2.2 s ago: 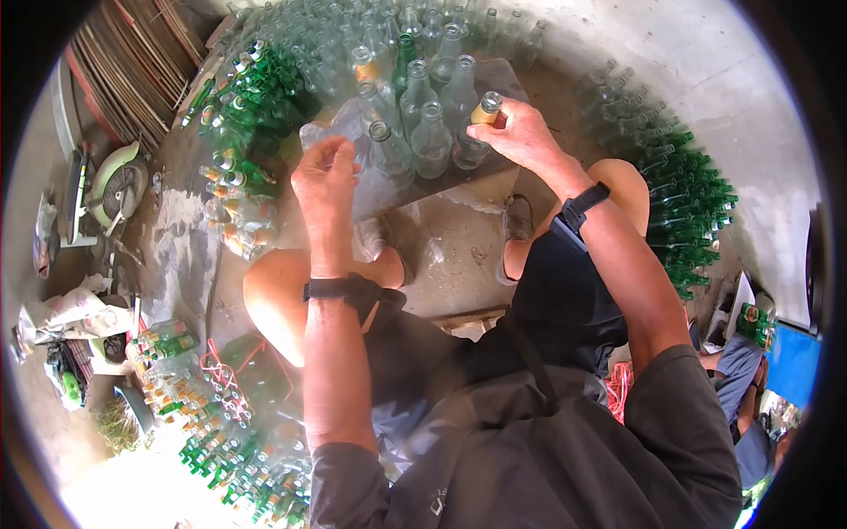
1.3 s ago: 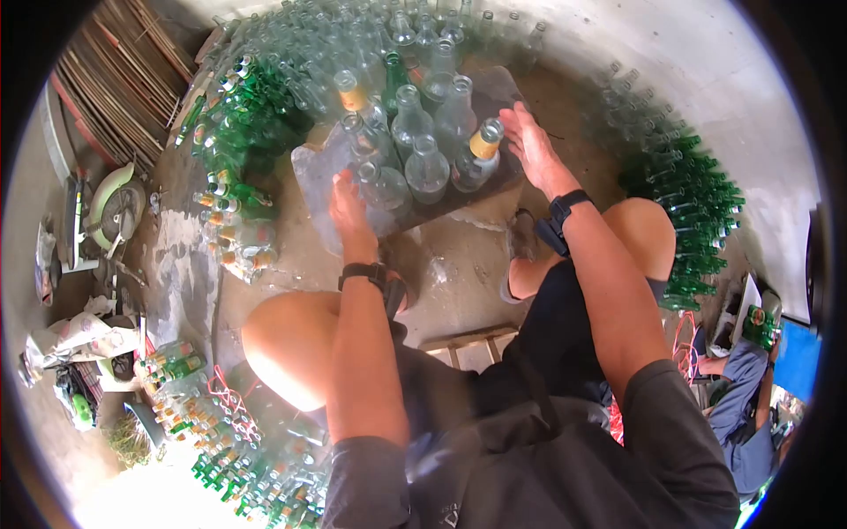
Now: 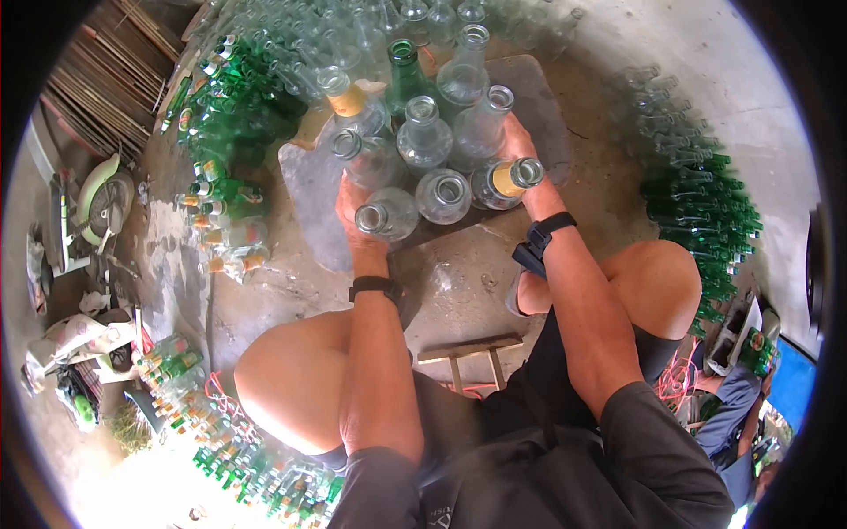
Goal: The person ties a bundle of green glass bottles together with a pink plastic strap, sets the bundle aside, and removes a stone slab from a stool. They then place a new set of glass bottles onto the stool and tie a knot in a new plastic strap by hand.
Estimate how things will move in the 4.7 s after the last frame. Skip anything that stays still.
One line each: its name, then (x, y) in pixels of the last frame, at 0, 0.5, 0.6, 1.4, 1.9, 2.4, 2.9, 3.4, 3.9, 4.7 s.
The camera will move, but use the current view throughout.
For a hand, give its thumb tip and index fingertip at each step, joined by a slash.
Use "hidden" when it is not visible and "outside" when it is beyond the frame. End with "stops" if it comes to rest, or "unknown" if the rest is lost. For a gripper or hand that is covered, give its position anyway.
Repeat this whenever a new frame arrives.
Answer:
bunch of glass bottles: (425, 139) (425, 139) (425, 139) (431, 140) (423, 134) (467, 178) stops
left hand: (343, 174)/(361, 160) (351, 174)/(368, 160) (352, 172)/(368, 159) (343, 170)/(356, 156) (345, 179)/(352, 169) (316, 224)/(320, 223) (330, 252)/(318, 239) (370, 259)/(366, 276) (402, 252)/(396, 271) (414, 252)/(406, 242)
right hand: (498, 104)/(477, 100) (498, 105)/(480, 102) (500, 107)/(482, 106) (518, 144)/(505, 140) (524, 106)/(515, 104) (754, 182)/(727, 161) (716, 328)/(707, 319) (622, 379)/(620, 372) (579, 398)/(589, 385) (566, 399)/(571, 387)

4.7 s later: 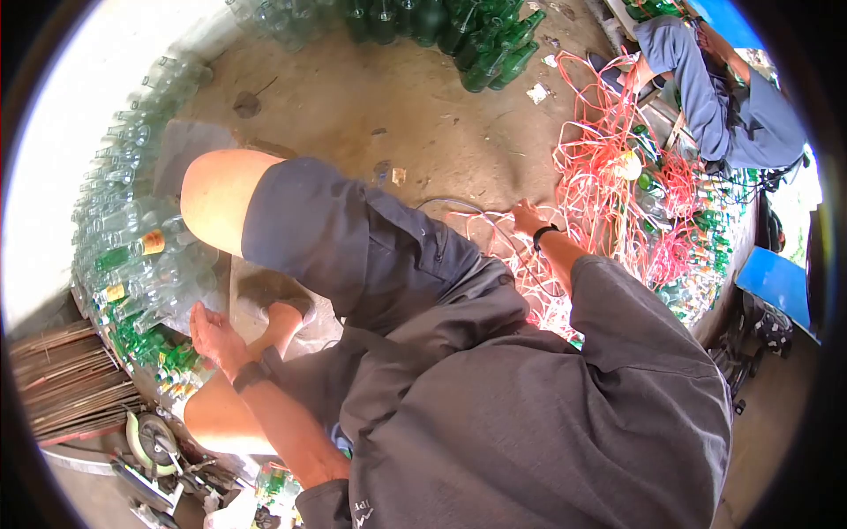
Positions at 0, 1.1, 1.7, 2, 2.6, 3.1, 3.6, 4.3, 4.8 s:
pink plastic strap: hidden (526, 220) (504, 134) (374, 129) (293, 92) (305, 109) (297, 87) (303, 52) (337, 13)
left hand: (197, 304)/(196, 301) (198, 301)/(201, 296) (184, 283)/(185, 271) (331, 193)/(295, 122) (132, 217)/(141, 194) (82, 254)/(97, 227) (96, 230)/(108, 202) (94, 246)/(105, 218) (159, 196)/(169, 173)
right hand: (515, 230)/(510, 216) (515, 208)/(517, 208) (555, 104)/(546, 108) (456, 97)/(445, 103) (518, 100)/(521, 110) (569, 112)/(564, 108) (552, 95)/(540, 125) (571, 44)/(543, 58) (598, 19)/(551, 27)

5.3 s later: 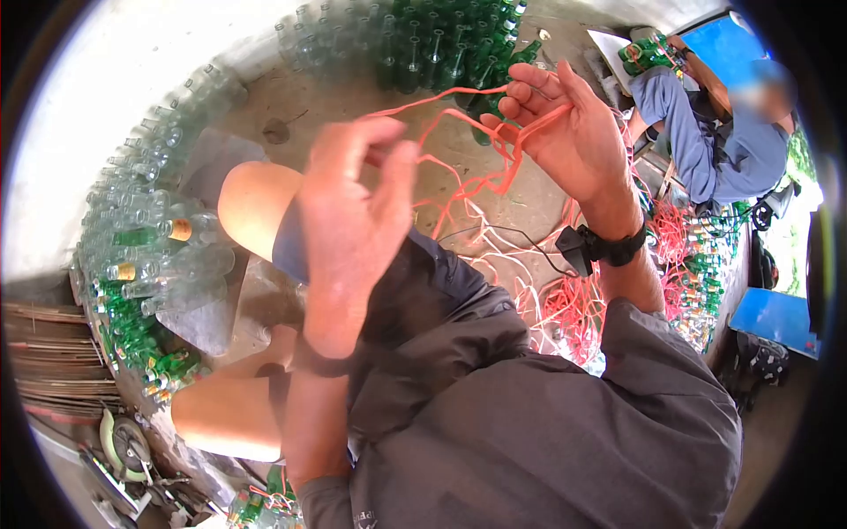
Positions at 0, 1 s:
pink plastic strap: (463, 116) (427, 167)
left hand: (405, 150)/(391, 121) (411, 169)/(421, 169)
right hand: (563, 64)/(518, 70) (509, 73)/(459, 100)

